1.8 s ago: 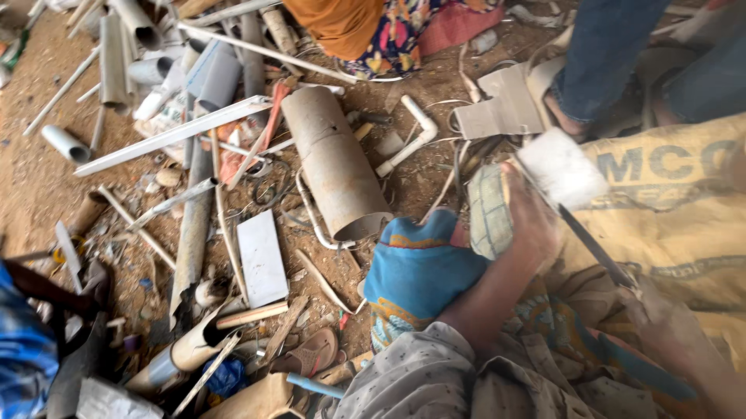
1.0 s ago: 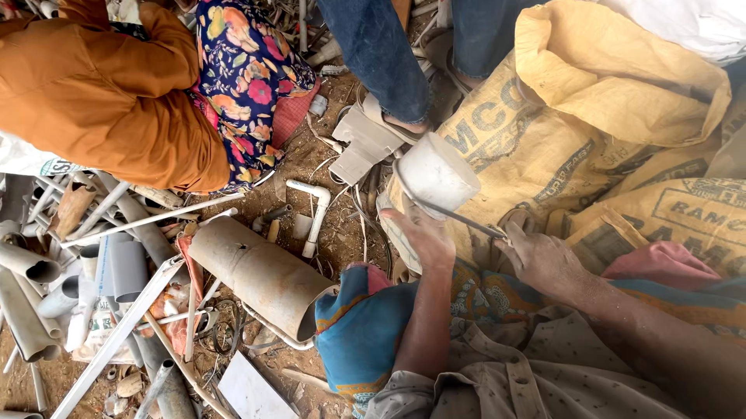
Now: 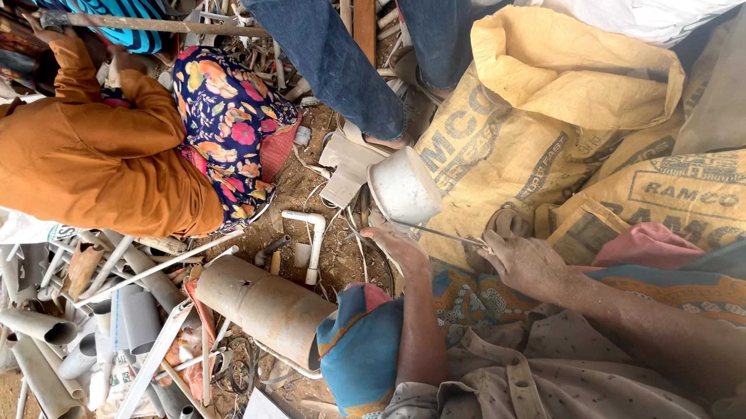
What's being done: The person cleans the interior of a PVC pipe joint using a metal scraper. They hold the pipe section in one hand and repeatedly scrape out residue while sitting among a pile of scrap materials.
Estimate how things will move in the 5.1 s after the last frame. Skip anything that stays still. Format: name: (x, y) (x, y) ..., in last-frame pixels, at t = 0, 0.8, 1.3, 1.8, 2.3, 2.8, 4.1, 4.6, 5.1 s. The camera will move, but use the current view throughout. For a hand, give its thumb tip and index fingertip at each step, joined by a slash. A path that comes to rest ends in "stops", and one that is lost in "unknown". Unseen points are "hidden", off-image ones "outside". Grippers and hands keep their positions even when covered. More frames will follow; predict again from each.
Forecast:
short white PVC pipe fitting: (404, 187) (462, 209) (459, 235) (460, 241) (459, 244) (459, 243) (437, 232) (433, 232) (442, 235)
long metal scraper blade: (441, 233) (512, 157) (500, 219) (483, 232) (480, 219) (483, 215) (517, 189) (500, 191) (485, 202)
left hand: (369, 233)/(382, 208) (434, 204)/(436, 196) (382, 208)/(425, 208) (376, 221)/(428, 210) (366, 226)/(421, 198) (366, 226)/(418, 191) (354, 219)/(396, 221) (351, 219)/(391, 228) (360, 214)/(396, 224)
right hand: (484, 256)/(494, 246) (537, 189)/(553, 180) (542, 225)/(554, 216) (527, 236)/(522, 212) (526, 228)/(529, 205) (535, 226)/(534, 200) (570, 202)/(574, 187) (545, 200)/(554, 191) (531, 212)/(535, 201)

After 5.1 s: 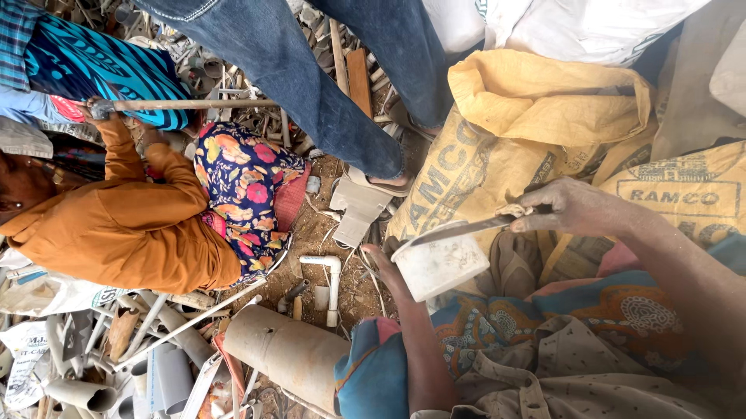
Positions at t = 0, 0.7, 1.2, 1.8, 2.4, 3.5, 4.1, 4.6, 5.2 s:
short white PVC pipe fitting: (441, 262) (446, 262) (447, 264) (450, 262) (454, 265) (445, 222) (451, 217) stops
long metal scraper blade: (472, 227) (474, 229) (474, 235) (474, 238) (478, 245) (517, 167) (479, 216) (473, 211) (473, 196)
left hand: (361, 250)/(397, 256) (370, 246)/(399, 256) (370, 245)/(400, 261) (376, 242)/(405, 261) (380, 240)/(407, 260) (406, 233)/(415, 220) (465, 247)/(451, 222) (473, 238)/(450, 212) (481, 241)/(469, 219)
right hand: (514, 232)/(519, 220) (518, 230)/(518, 218) (514, 239)/(515, 227) (512, 244)/(517, 232) (522, 247)/(532, 236) (533, 182)/(541, 177) (499, 237)/(503, 228) (506, 229)/(510, 219) (514, 226)/(518, 217)

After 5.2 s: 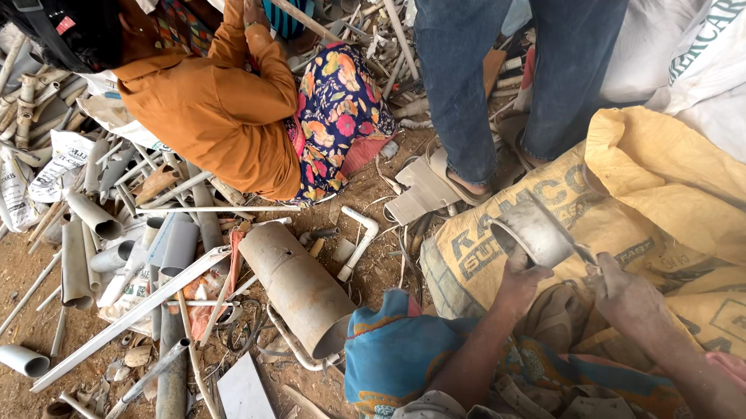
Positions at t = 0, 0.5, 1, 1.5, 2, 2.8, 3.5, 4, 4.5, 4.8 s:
short white PVC pipe fitting: (532, 234) (538, 238) (544, 242) (544, 242) (544, 242) (541, 242) (547, 239) (547, 231) (546, 236) (537, 233)
long metal scraper blade: (562, 229) (549, 252) (576, 222) (578, 225) (579, 224) (569, 244) (574, 227) (564, 240) (565, 224) (540, 248)
left hand: (548, 274)/(545, 248) (556, 270)/(558, 247) (560, 274)/(562, 249) (559, 274)/(561, 248) (559, 275)/(559, 245) (557, 272)/(558, 252) (557, 278)/(558, 254) (552, 270)/(555, 242) (553, 272)/(558, 253) (535, 264)/(540, 234)
right hand: (590, 277)/(597, 271) (577, 283)/(582, 275) (602, 267)/(612, 268) (605, 273)/(615, 271) (601, 272)/(613, 267) (585, 280)/(596, 278) (598, 272)/(605, 269) (577, 279)/(589, 272) (584, 273)/(596, 267) (566, 288)/(577, 286)

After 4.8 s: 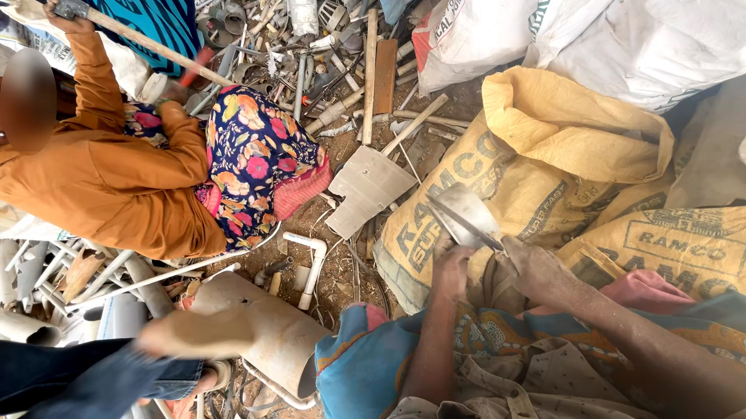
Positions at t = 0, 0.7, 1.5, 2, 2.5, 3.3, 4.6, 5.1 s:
short white PVC pipe fitting: (463, 214) (465, 225) (462, 216) (459, 223) (460, 226) (454, 223) (454, 224) (469, 232)
long metal scraper blade: (470, 227) (467, 237) (473, 216) (462, 231) (461, 243) (460, 236) (462, 227) (473, 243)
left hand: (469, 244)/(465, 214) (414, 236)/(450, 206) (404, 234)/(445, 202) (411, 232)/(450, 203) (407, 234)/(447, 203) (408, 231)/(445, 202) (412, 232)/(443, 205) (427, 237)/(463, 215)
right hand: (502, 259)/(511, 252) (501, 271)/(505, 258) (506, 253)/(514, 244) (499, 261)/(507, 256) (494, 263)/(501, 252) (496, 255)/(500, 245) (501, 257)/(507, 250) (508, 275)/(515, 264)

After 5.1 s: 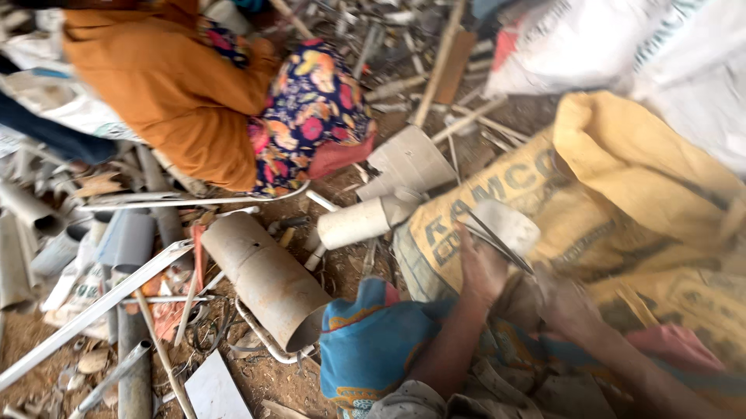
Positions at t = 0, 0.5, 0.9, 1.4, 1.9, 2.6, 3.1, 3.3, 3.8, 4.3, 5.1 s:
short white PVC pipe fitting: (502, 232) (493, 223) (495, 222) (493, 225) (493, 230) (497, 228) (495, 231) (493, 232) (498, 235) (493, 230) (492, 219)
long metal scraper blade: (501, 243) (523, 225) (519, 214) (513, 217) (506, 222) (524, 206) (509, 227) (506, 232) (522, 226) (497, 250) (518, 216)
left hand: (458, 227)/(499, 213) (435, 225)/(481, 204) (435, 223)/(478, 200) (435, 223)/(481, 199) (442, 220)/(479, 199) (443, 219)/(483, 197) (443, 222)/(479, 205) (441, 223)/(478, 204) (450, 224)/(492, 211) (449, 229)/(476, 210) (449, 226)/(469, 209)
right hand: (531, 283)/(540, 274) (538, 257)/(549, 248) (543, 256)/(550, 252) (542, 256)/(553, 251) (545, 262)/(549, 254) (551, 249)/(562, 244) (542, 268)/(549, 260) (540, 269)/(546, 262) (547, 269)/(556, 262) (534, 283)/(540, 273) (538, 262)/(547, 259)

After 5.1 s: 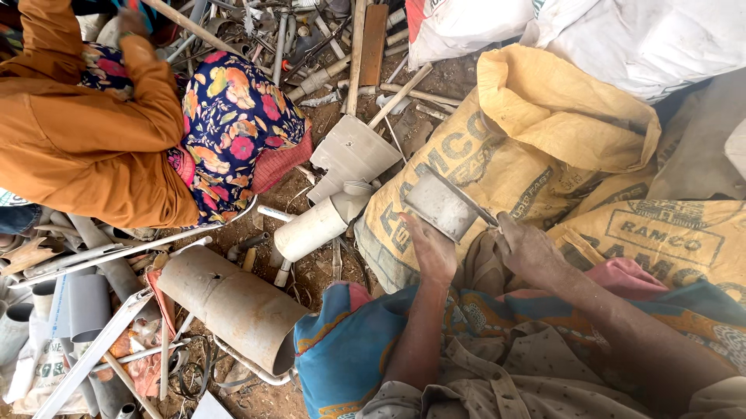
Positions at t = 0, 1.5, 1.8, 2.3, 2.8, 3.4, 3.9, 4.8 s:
short white PVC pipe fitting: (441, 205) (421, 208) (423, 212) (417, 216) (422, 212) (431, 216) (426, 208) (427, 220)
long metal scraper blade: (464, 198) (446, 239) (455, 219) (441, 242) (458, 214) (455, 226) (462, 203) (448, 234)
left hand: (399, 221)/(418, 199) (359, 228)/(394, 196) (363, 229)/(399, 194) (358, 232)/(394, 196) (360, 228)/(395, 190) (379, 220)/(414, 190) (382, 221)/(417, 193) (383, 223)/(411, 201)
right hand: (490, 239)/(499, 234) (493, 257)/(497, 252) (495, 245)/(500, 239) (484, 261)/(489, 257) (495, 244)/(502, 239) (495, 243)/(495, 228) (495, 236)/(501, 234) (486, 255)/(493, 250)

